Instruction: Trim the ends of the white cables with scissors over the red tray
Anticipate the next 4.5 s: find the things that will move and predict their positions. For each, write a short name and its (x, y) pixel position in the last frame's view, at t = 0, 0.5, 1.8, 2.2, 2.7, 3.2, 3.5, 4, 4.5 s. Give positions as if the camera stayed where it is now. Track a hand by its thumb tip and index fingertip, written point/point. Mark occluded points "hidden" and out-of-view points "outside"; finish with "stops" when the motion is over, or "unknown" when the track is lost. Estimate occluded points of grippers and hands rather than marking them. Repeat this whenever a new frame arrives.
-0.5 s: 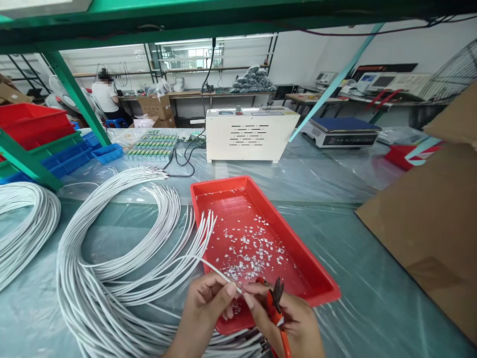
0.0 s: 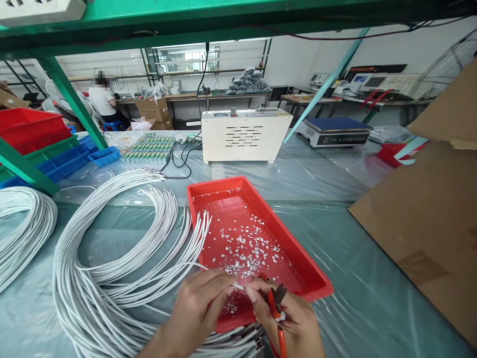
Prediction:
orange-handled scissors: (276, 310) (261, 311) (272, 295) (274, 296) (275, 289) (275, 287) (276, 300) (284, 298) (284, 297)
white cable: (198, 266) (196, 271) (188, 275) (191, 273) (192, 274) (190, 280) (189, 282) (192, 281) (209, 284)
left hand: (228, 292)/(243, 279) (226, 295)/(239, 284) (235, 290)/(242, 295) (234, 295)/(242, 293) (233, 297)/(246, 296) (237, 296)/(248, 297) (237, 295)/(247, 300) (236, 301)/(245, 292) (251, 299)/(258, 283)
right hand: (251, 289)/(245, 297) (265, 300)/(244, 289) (248, 285)/(243, 284) (240, 296)/(236, 289) (247, 289)/(239, 294) (244, 288)/(241, 293) (243, 295)/(241, 300) (255, 285)/(256, 297) (256, 284)/(261, 299)

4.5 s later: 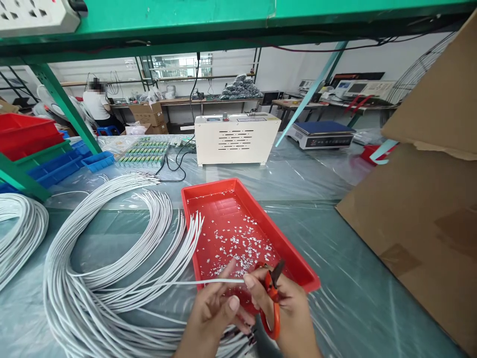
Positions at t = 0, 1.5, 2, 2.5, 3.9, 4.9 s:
orange-handled scissors: (271, 291) hidden hidden hidden (261, 313) (260, 314)
white cable: (201, 282) (186, 252) (186, 250) (184, 266) (194, 285) (199, 274)
left hand: (240, 294)/(248, 280) (209, 266)/(221, 274) (206, 264)/(218, 270) (214, 275)/(221, 280) (223, 284)/(232, 286) (224, 284)/(235, 291)

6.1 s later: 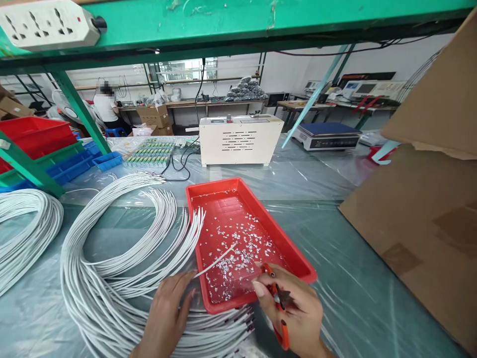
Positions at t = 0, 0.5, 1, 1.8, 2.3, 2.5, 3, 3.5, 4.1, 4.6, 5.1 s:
orange-handled scissors: (278, 303) (275, 301) (273, 288) (260, 277) (260, 277) (258, 274) (255, 280) (252, 279) (253, 279) stops
left hand: (192, 291)/(199, 274) (187, 344)/(200, 332) (205, 315)/(213, 305) (206, 329)/(212, 323) (208, 329)/(216, 327) (208, 329)/(216, 327) (205, 333)/(212, 325) (192, 303)/(194, 304) outside outside outside
right hand: (257, 281)/(258, 291) (255, 281)/(255, 286) (257, 272)/(258, 278) (255, 272)/(259, 281) (255, 273)/(259, 280) (255, 272)/(257, 278) (252, 277)/(255, 286) (245, 278)/(251, 279) (245, 279)/(252, 278) (248, 279)/(256, 288) (247, 280)/(263, 292)

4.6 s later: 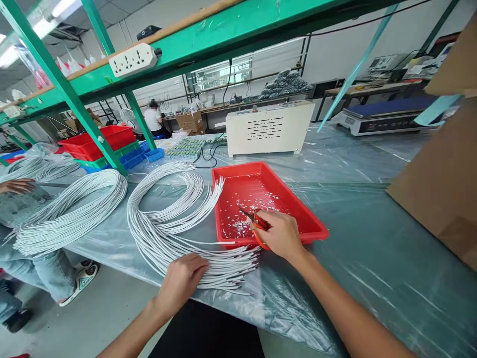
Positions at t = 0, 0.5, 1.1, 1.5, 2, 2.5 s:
orange-handled scissors: (258, 223) (259, 224) (259, 225) (258, 224) (242, 234) (228, 247)
white cable: hidden hidden hidden (213, 275) (202, 236) (201, 240)
left hand: (206, 266)/(212, 269) (212, 268)/(211, 277) (230, 278)/(228, 274) (220, 273)/(222, 277) (209, 232)/(215, 240) (209, 235)/(213, 236)
right hand: (253, 221)/(260, 229) (252, 222)/(265, 231) (254, 221)/(264, 230) (255, 222)/(259, 229) (239, 227)/(233, 230) (229, 246)/(222, 251)

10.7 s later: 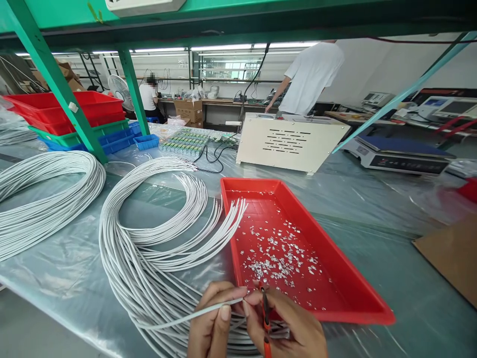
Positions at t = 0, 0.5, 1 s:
white cable: (201, 312) (203, 310) (201, 302)
right hand: (250, 304)/(249, 310) (256, 309)/(251, 307) (258, 319)/(248, 318)

